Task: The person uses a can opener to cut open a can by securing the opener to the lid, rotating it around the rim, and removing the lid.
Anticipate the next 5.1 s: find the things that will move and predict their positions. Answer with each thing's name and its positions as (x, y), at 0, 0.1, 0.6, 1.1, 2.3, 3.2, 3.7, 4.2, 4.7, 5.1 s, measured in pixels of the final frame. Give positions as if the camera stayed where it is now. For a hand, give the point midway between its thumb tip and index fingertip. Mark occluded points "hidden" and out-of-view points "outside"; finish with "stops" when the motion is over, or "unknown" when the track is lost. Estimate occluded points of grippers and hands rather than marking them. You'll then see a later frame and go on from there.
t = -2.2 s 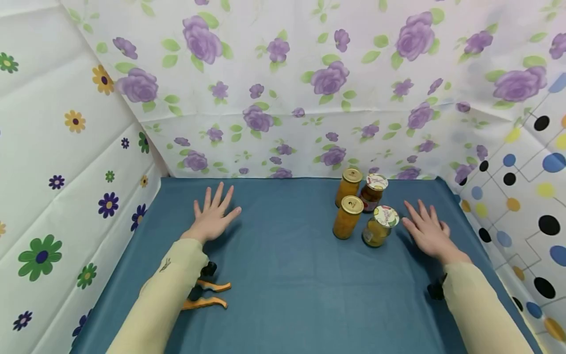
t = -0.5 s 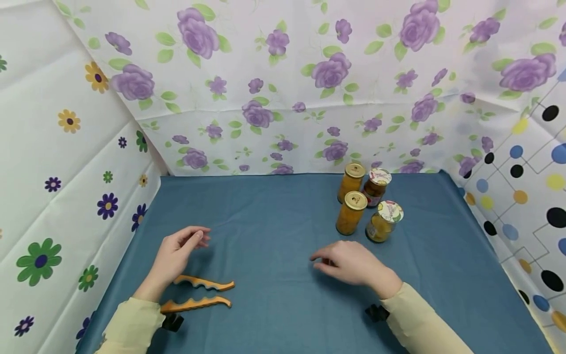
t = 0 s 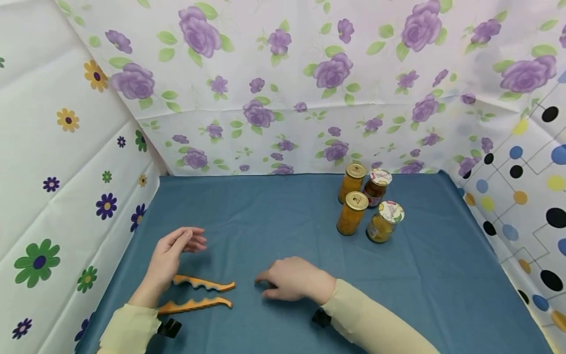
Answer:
orange jar opener: (186, 292) (186, 292) (186, 292) (198, 291) (307, 263) (386, 227) (398, 207) (406, 214) stops
left hand: (197, 229) (196, 230) (188, 234) (191, 233) (206, 225) (254, 224) (299, 219) (304, 220) (305, 220) (312, 218)
right hand: (255, 286) (243, 286) (199, 296) (212, 297) (303, 257) (388, 229) (407, 211) (411, 216) stops

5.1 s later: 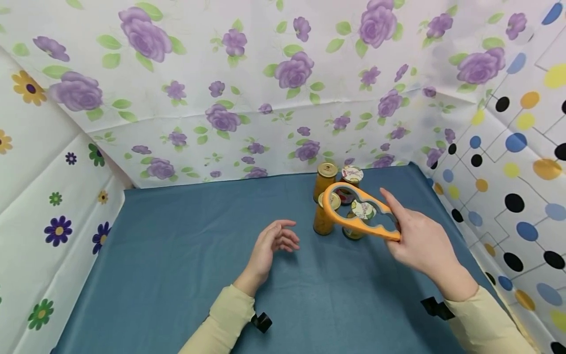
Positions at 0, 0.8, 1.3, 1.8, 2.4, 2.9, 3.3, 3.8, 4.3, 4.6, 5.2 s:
orange jar opener: (370, 214) (370, 205) (369, 205) (367, 204) (366, 207) (370, 211) (363, 208) (310, 210) (287, 216) (282, 215) (277, 215)
tall glass jar of orange fruit: (325, 218) (325, 218) (324, 214) (325, 212) (324, 211) (325, 211) (318, 209) (287, 224) (278, 229) (273, 228) (271, 228)
gold jar lid: (330, 201) (330, 201) (328, 201) (327, 200) (327, 201) (329, 200) (321, 198) (289, 211) (281, 216) (278, 214) (275, 214)
left hand: (285, 222) (311, 211) (324, 210) (327, 210) (330, 211) (331, 210) (324, 206) (297, 222) (289, 224) (285, 223) (281, 223)
right hand: (380, 212) (383, 205) (383, 205) (379, 207) (378, 209) (380, 211) (374, 208) (325, 205) (301, 209) (289, 218) (282, 222)

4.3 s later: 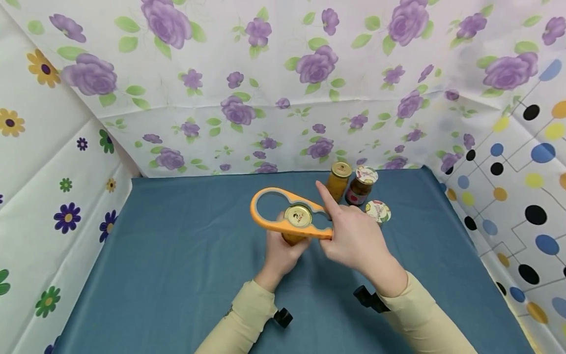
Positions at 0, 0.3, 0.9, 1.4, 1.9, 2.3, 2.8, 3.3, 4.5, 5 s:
orange jar opener: (302, 216) (297, 215) (293, 215) (297, 216) (303, 223) (311, 227) stops
tall glass jar of orange fruit: (295, 230) (291, 229) (288, 229) (291, 231) (297, 238) (304, 243) stops
gold jar lid: (298, 216) (295, 214) (292, 214) (297, 216) (302, 223) (310, 227) stops
left hand: (304, 224) (300, 223) (295, 223) (302, 224) (309, 231) (315, 237) (316, 239) (316, 241) stops
right hand: (318, 210) (304, 218) (298, 222) (302, 223) (309, 230) (317, 233) stops

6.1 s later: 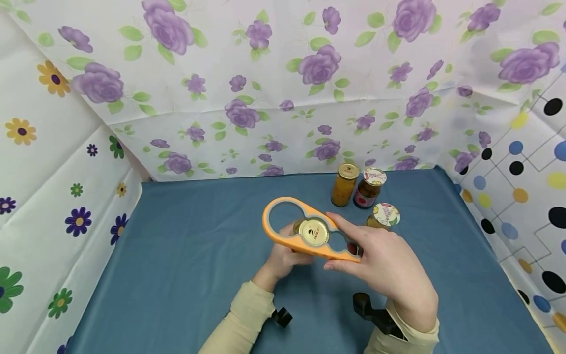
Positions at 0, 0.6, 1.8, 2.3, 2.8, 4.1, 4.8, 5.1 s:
tall glass jar of orange fruit: (299, 234) (246, 216) (205, 197) stops
left hand: (314, 241) (256, 213) (209, 188) (209, 191) (209, 192) (193, 193) (210, 184) (242, 191)

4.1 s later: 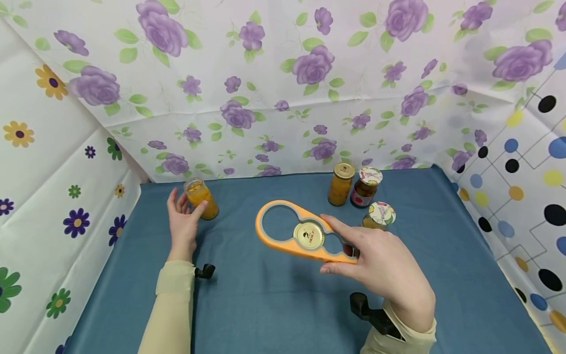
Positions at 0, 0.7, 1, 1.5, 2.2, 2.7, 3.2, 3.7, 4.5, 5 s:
orange jar opener: (309, 235) (308, 234) (308, 234) (306, 235) (302, 240) stops
gold jar lid: (308, 235) (308, 234) (307, 234) (306, 235) (302, 240) stops
left hand: (190, 193) (205, 184) (238, 191) (279, 211) (298, 222) (297, 223) stops

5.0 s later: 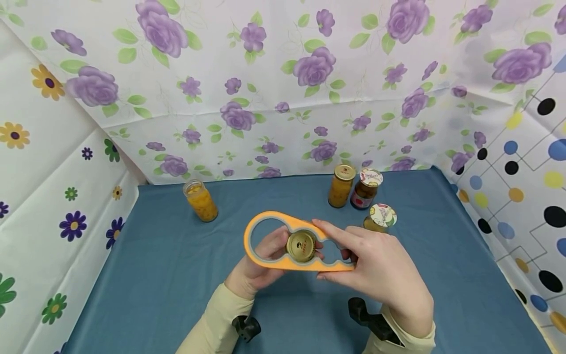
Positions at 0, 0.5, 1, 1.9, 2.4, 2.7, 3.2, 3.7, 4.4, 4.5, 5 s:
orange jar opener: (302, 245) (302, 246) (303, 245) (301, 245) (301, 245) (302, 245) (302, 245) (302, 245) (318, 219) (324, 217) (365, 222)
gold jar lid: (301, 246) (265, 231) (228, 225) (206, 230) (200, 232) stops
left hand: (299, 229) (261, 218) (225, 215) (210, 222) (203, 224) (202, 224) (203, 224) (204, 226) (189, 219) (184, 217) (242, 211)
right hand: (313, 250) (312, 251) (313, 250) (310, 250) (310, 249) (311, 249) (311, 250) (312, 250) (324, 226) (330, 223) (361, 233)

